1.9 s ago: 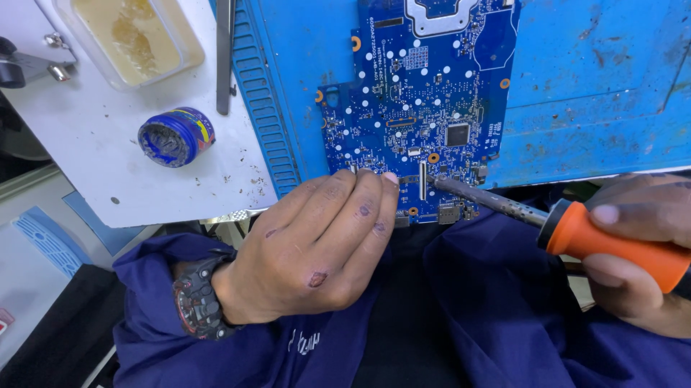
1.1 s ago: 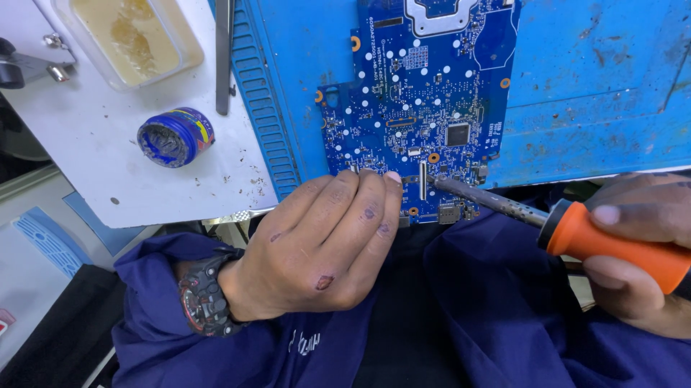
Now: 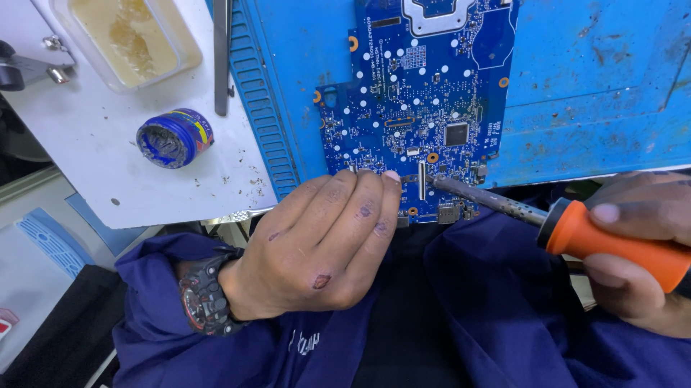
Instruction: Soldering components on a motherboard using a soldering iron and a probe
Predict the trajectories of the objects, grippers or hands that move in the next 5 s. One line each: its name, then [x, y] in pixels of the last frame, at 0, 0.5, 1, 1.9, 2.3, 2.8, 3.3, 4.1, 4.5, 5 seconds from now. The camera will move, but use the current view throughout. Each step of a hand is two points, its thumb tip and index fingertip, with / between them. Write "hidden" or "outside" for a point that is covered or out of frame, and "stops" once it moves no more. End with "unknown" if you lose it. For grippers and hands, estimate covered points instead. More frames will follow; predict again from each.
soldering iron with orange and black handle: [577, 230] [578, 230] [578, 230] [583, 230] [581, 230] [582, 229] [583, 230] [580, 236] [574, 247] [576, 241]
right hand: [604, 247]/[601, 209] [610, 255]/[606, 212] [608, 256]/[606, 211] [616, 254]/[610, 205] [616, 250]/[609, 207] [619, 249]/[610, 209] [619, 255]/[615, 208] [608, 256]/[605, 216] [590, 277]/[601, 219] [592, 266]/[595, 222]

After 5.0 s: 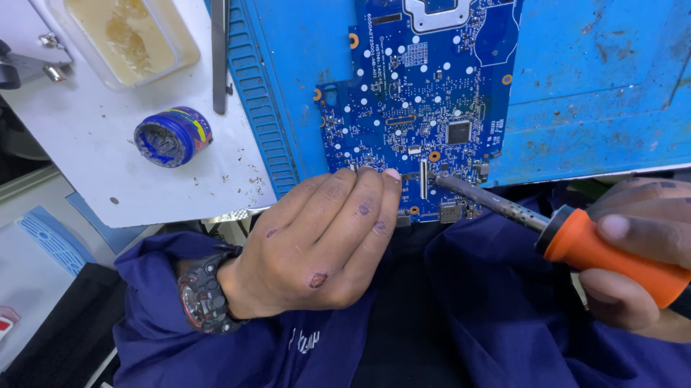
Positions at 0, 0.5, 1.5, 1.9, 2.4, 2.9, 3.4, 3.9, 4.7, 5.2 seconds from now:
soldering iron with orange and black handle: [575, 239] [579, 238] [578, 241] [578, 242] [584, 239] [585, 233] [583, 233] [581, 238] [587, 241] [590, 234]
left hand: [396, 184]/[393, 178] [399, 181]/[395, 176] [397, 181]/[392, 182] [398, 181]/[395, 182] [399, 178]/[396, 180] [396, 181]/[394, 184] [400, 182]/[395, 187] [400, 189]/[391, 190] [394, 182]/[385, 188] [392, 190]/[382, 189]
right hand: [591, 264]/[594, 220] [609, 263]/[606, 218] [601, 263]/[598, 247] [609, 266]/[605, 225] [610, 262]/[621, 218] [625, 247]/[615, 208] [615, 259]/[612, 209] [607, 274]/[611, 214] [615, 266]/[614, 219] [620, 238]/[614, 207]

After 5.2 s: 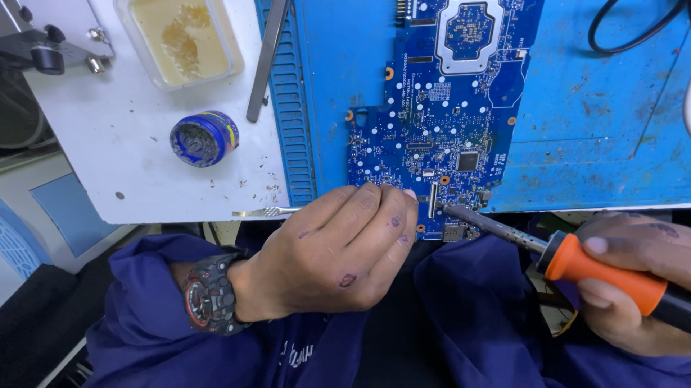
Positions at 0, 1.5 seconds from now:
soldering iron with orange and black handle: [570, 260] outside
thin metal probe: [276, 211] [367, 295]
left hand: [418, 206]/[406, 205] [342, 272]/[362, 251]
right hand: [596, 264]/[590, 238] outside

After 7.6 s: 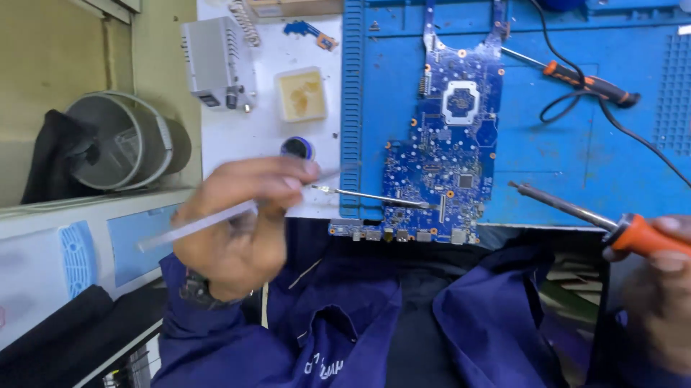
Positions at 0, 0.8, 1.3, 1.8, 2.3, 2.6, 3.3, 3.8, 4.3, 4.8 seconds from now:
soldering iron with orange and black handle: [639, 236] [553, 251] [544, 248] [538, 246] [544, 248] [543, 251] [539, 251] [540, 240] [537, 238] [536, 235]
flat steel tweezers: [246, 207] [424, 242] [427, 244] [429, 245] [430, 245] [432, 248] [421, 256] [355, 279] [352, 276] [352, 272]
left hand: [292, 186]/[294, 189] [439, 229]/[453, 225] [437, 228]/[453, 226] [436, 224]/[452, 227] [429, 228]/[450, 229] [432, 232]/[454, 231] [426, 235]/[445, 232] [367, 255]/[390, 248] [364, 253]/[387, 245] [369, 252]/[388, 243]
right hand: [674, 251]/[661, 226] [565, 266]/[574, 242] [552, 264]/[562, 238] [546, 265]/[555, 237] [553, 258]/[564, 237] [554, 260]/[560, 239] [550, 262]/[557, 238] [552, 244]/[561, 228] [552, 240]/[558, 224] [549, 234]/[555, 221]

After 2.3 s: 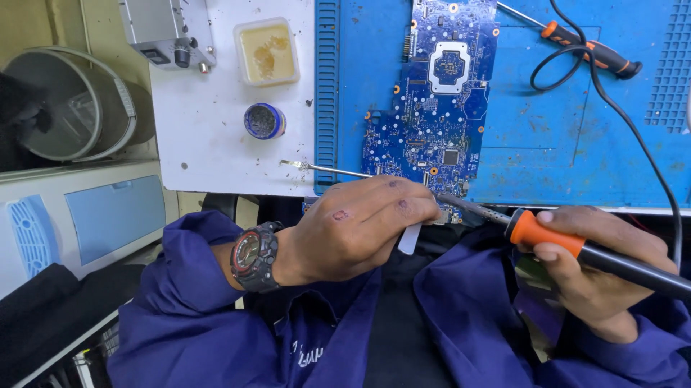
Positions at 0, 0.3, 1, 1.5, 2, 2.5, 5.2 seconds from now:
soldering iron with orange and black handle: [531, 231] [530, 233] [526, 233] [528, 222] [525, 219] [524, 216] hidden
flat steel tweezers: [412, 232] [415, 235] [402, 245] [326, 272] [323, 268] [323, 264] [176, 76]
left hand: [412, 213]/[435, 213] [416, 217]/[440, 215] [409, 220]/[430, 217] [341, 245]/[368, 235] [337, 243]/[364, 232] [344, 240]/[365, 229] [197, 68]/[192, 54]
right hand: [541, 242]/[553, 219] [541, 243]/[548, 220] [538, 246]/[546, 219] [541, 227]/[550, 208] [542, 222]/[548, 204] [539, 216]/[545, 201] unknown

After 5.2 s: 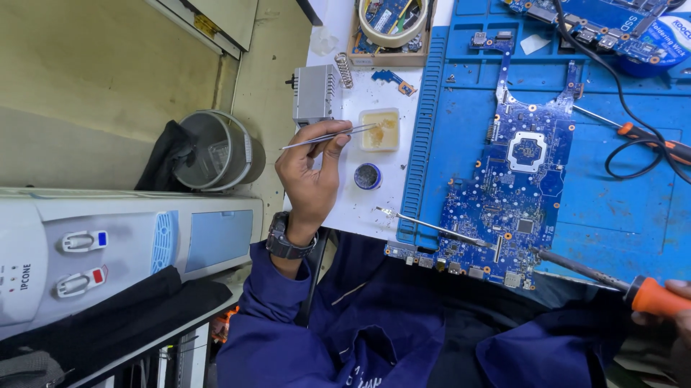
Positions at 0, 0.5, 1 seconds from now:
left hand: [343, 134]/[342, 125] [345, 135]/[348, 130] [342, 147]/[343, 140]

